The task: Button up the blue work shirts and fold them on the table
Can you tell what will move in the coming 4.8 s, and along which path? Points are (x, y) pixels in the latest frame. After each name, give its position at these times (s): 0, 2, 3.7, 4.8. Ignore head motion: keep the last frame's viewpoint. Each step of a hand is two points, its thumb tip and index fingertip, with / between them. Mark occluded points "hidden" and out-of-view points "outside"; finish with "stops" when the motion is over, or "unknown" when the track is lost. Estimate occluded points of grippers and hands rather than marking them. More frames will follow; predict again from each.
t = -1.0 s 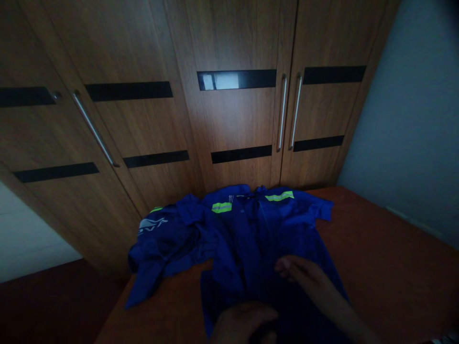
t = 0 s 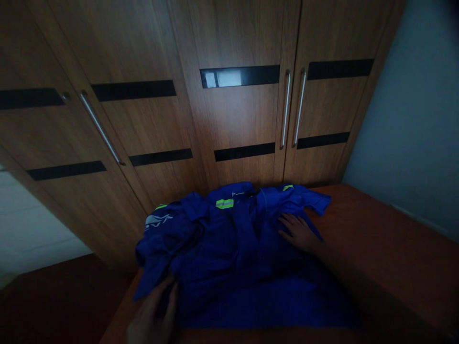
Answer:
left hand: (173, 290)/(172, 280) (268, 323)/(263, 290) unknown
right hand: (280, 232)/(278, 220) (288, 271)/(274, 258) (242, 220)/(243, 227) (279, 241)/(273, 247)

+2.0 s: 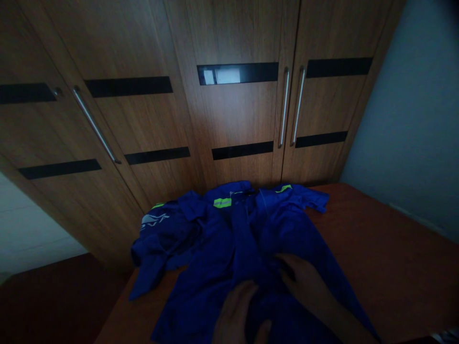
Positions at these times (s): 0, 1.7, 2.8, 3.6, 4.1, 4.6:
blue work shirt with neon stripes: (255, 263) (253, 262) (256, 259) (257, 253) stops
right hand: (285, 270)/(272, 257) (240, 220)/(241, 226) (277, 241)/(271, 247) (262, 256)/(258, 255) (264, 261)/(258, 258) (262, 256)/(256, 257)

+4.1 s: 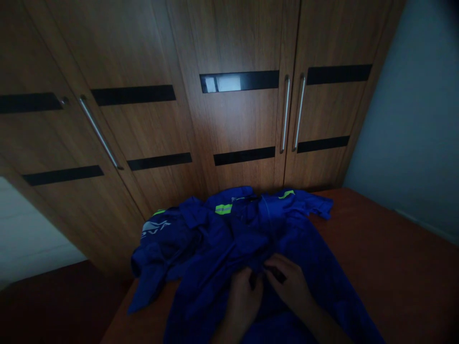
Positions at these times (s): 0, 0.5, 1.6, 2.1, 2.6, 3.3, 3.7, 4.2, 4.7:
left hand: (257, 276)/(264, 280) (252, 270)/(257, 282) (261, 268)/(266, 279) (260, 297)/(264, 301) (263, 296)/(274, 293) (263, 298)/(271, 280) (252, 280)/(253, 257) (256, 253)/(258, 241) (257, 247)/(258, 247)
right hand: (268, 272)/(261, 269) (266, 267)/(260, 267) (269, 265)/(262, 262) (270, 291)/(270, 298) (271, 261)/(273, 244) (290, 268)/(295, 258) (273, 250)/(274, 255) (282, 257)/(274, 256) (281, 247)/(284, 258)

